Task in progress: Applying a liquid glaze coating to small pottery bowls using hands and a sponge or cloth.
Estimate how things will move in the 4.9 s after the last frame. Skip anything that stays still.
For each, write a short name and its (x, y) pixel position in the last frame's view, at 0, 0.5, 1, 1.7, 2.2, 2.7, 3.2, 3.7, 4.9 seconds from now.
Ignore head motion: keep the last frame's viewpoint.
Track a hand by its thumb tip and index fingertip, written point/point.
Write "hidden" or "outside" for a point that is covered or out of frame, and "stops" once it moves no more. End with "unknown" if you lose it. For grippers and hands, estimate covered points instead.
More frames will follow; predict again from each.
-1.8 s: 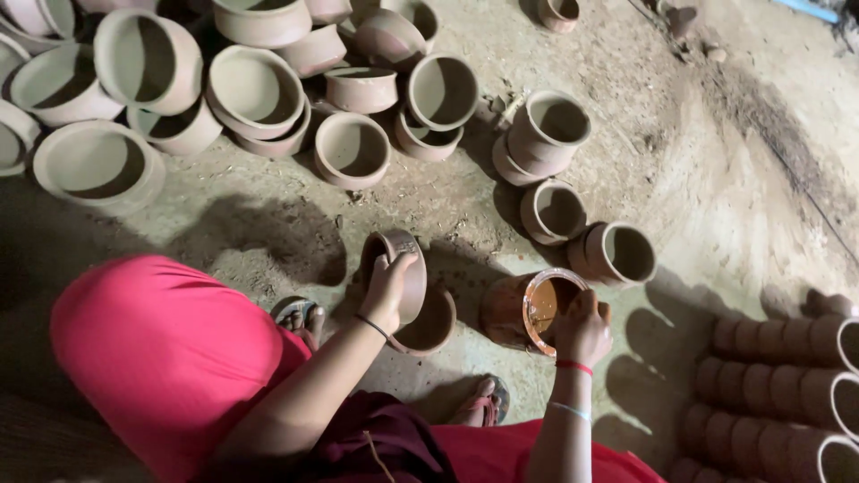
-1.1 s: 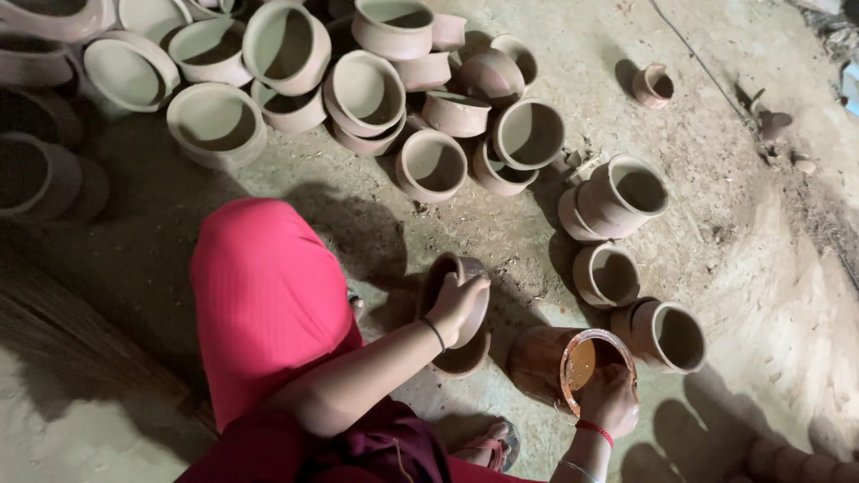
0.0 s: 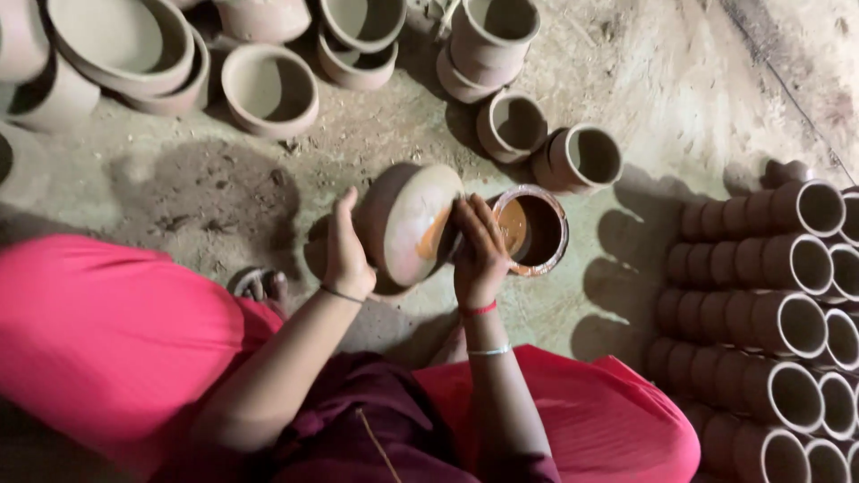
small clay bowl: (409, 224) (411, 224) (417, 243) (417, 235) (419, 241) (422, 246) (403, 256) (409, 264) (415, 220)
glaze-soaked brown sponge: (459, 215) (464, 240) (474, 232) (465, 235) (474, 244) (468, 258) (466, 230) (468, 240) (460, 228)
left hand: (346, 191)/(371, 191) (333, 187)/(369, 188) (358, 207)/(375, 205) (388, 203)/(394, 221) (380, 231)/(369, 261) (383, 230)/(385, 255) (374, 218)/(362, 246) (361, 223)/(387, 264) (411, 239)/(432, 216)
right hand: (467, 232)/(453, 214) (463, 249)/(458, 225) (468, 239)/(464, 213) (459, 258)/(455, 229) (461, 248)/(461, 224) (467, 246)/(466, 226) (467, 245)/(454, 222) (465, 246)/(457, 233) (459, 246)/(452, 217)

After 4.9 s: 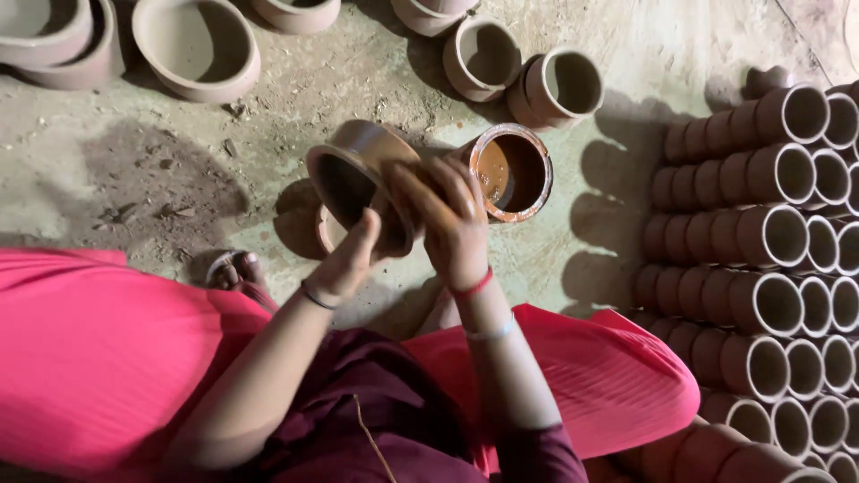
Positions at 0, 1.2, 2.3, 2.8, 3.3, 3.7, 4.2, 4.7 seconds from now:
small clay bowl: (365, 185) (334, 161) (348, 216) (341, 216) stops
glaze-soaked brown sponge: (413, 188) (402, 209) (404, 254) (419, 239) (429, 223) (424, 211) (430, 209) (415, 213)
left hand: (362, 207)/(386, 177) (259, 181)/(334, 152) (315, 185)/(336, 176) (375, 196)/(387, 182) (295, 205)/(289, 207) (328, 332)/(314, 322) (337, 316)/(337, 315) (342, 221)/(331, 207)
right hand: (416, 208)/(402, 178) (407, 219)/(388, 193) (403, 259)/(401, 235) (419, 242)/(424, 223) (428, 226)/(444, 198) (443, 211)/(451, 202) (446, 216)/(448, 207) (413, 216)/(421, 201)

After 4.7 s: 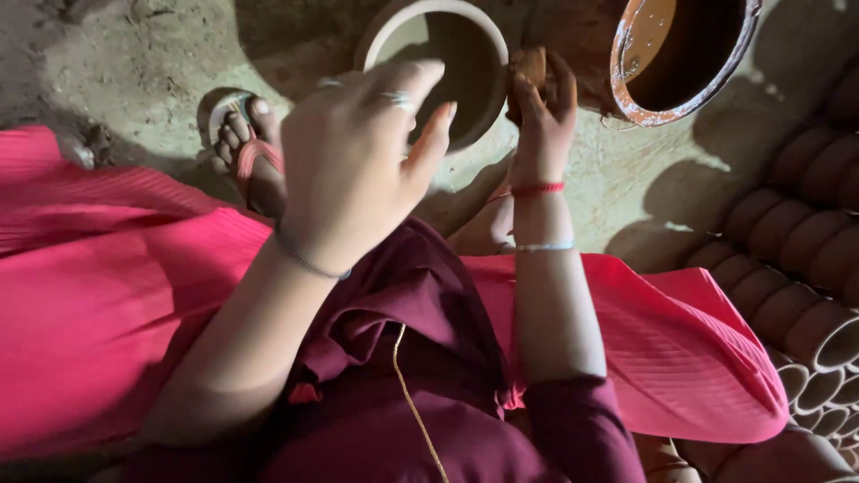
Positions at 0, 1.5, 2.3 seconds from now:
glaze-soaked brown sponge: (529, 74) (436, 78) (440, 104)
left hand: (446, 115)/(433, 78) (287, 51)/(322, 57) (359, 81)/(395, 84)
right hand: (525, 79)/(544, 54) (411, 101)/(405, 69) (427, 141)/(402, 102)

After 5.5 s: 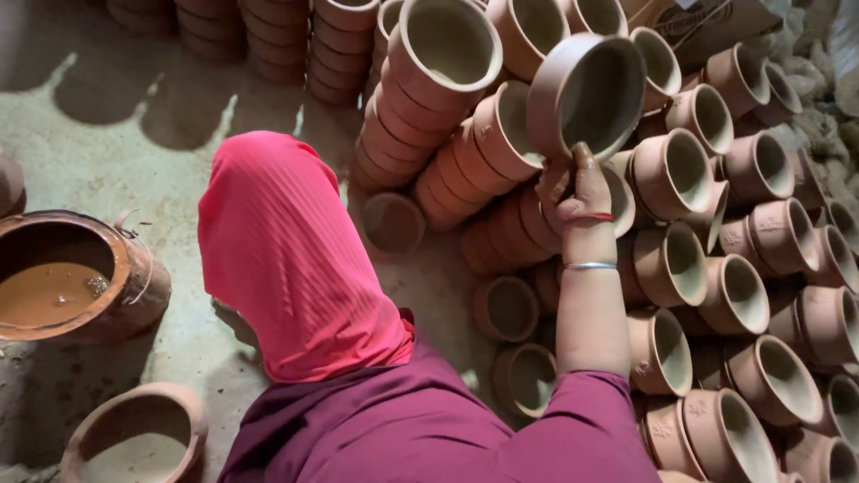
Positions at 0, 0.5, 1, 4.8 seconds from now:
small clay bowl: (587, 99) (555, 115) (509, 99) hidden
glaze-soaked brown sponge: (556, 181) (544, 193) (390, 142) outside
right hand: (580, 141)/(554, 152) (565, 149)/(553, 150) (403, 162)/(401, 109) (7, 331)/outside

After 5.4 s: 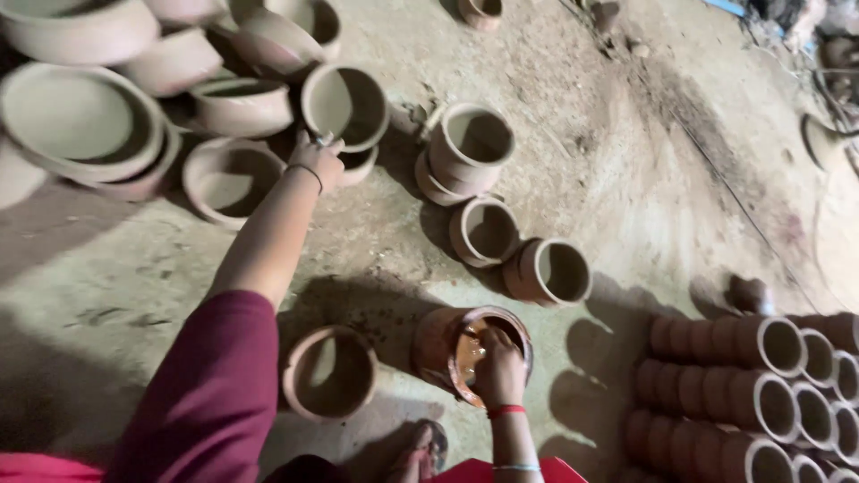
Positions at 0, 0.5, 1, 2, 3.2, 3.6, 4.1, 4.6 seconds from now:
small clay bowl: (345, 107) (342, 126) (336, 300) (343, 377) (367, 383) (374, 395) (375, 409) (359, 431)
glaze-soaked brown sponge: (481, 343) (491, 339) (477, 341) (370, 401) (430, 367) (421, 381) (423, 373) (395, 380)
left hand: (332, 185)/(333, 172) (346, 148)/(347, 151) (253, 260)/(264, 228) (279, 338)/(304, 327) (293, 347)/(321, 346) (306, 378)/(316, 382) (303, 368)/(338, 354) (277, 352)/(352, 368)
right hand: (489, 354)/(482, 337) (484, 363)/(490, 320) (474, 341)/(470, 336) (377, 414)/(375, 392) (426, 373)/(431, 338) (412, 371)/(410, 345) (409, 372)/(411, 340) (383, 391)/(396, 355)

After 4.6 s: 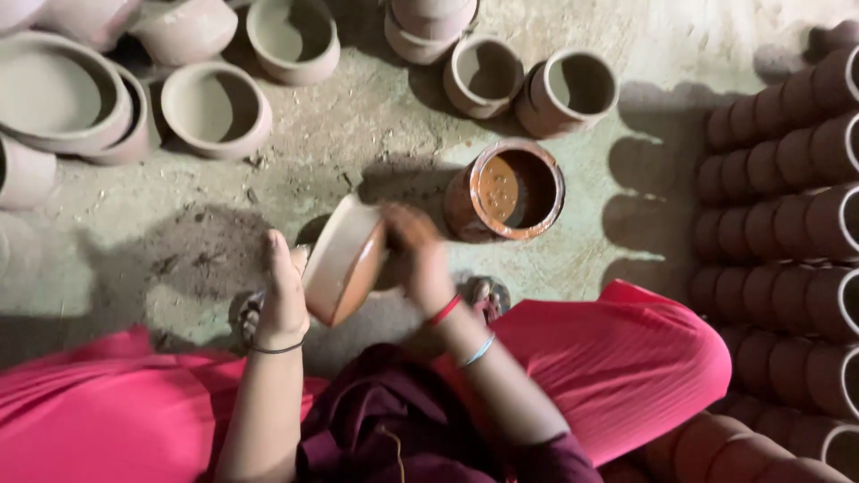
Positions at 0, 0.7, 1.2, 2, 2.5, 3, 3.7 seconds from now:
small clay bowl: (346, 260) (365, 264) (335, 232) (288, 204) (263, 203) (310, 224) (306, 208)
glaze-soaked brown sponge: (395, 235) (405, 212) (350, 278) (336, 222) (361, 233) (368, 250) (360, 194)
left hand: (268, 230)/(348, 233) (307, 249)/(338, 253) (248, 233)/(332, 205) (281, 261)/(326, 199) (205, 228)/(262, 176) (265, 237)/(312, 193) (344, 262)/(336, 206)
right hand: (389, 249)/(386, 210) (409, 215)/(395, 199) (366, 297)/(336, 285) (350, 229)/(329, 212) (365, 238)/(355, 224) (373, 252)/(362, 240) (378, 205)/(362, 183)

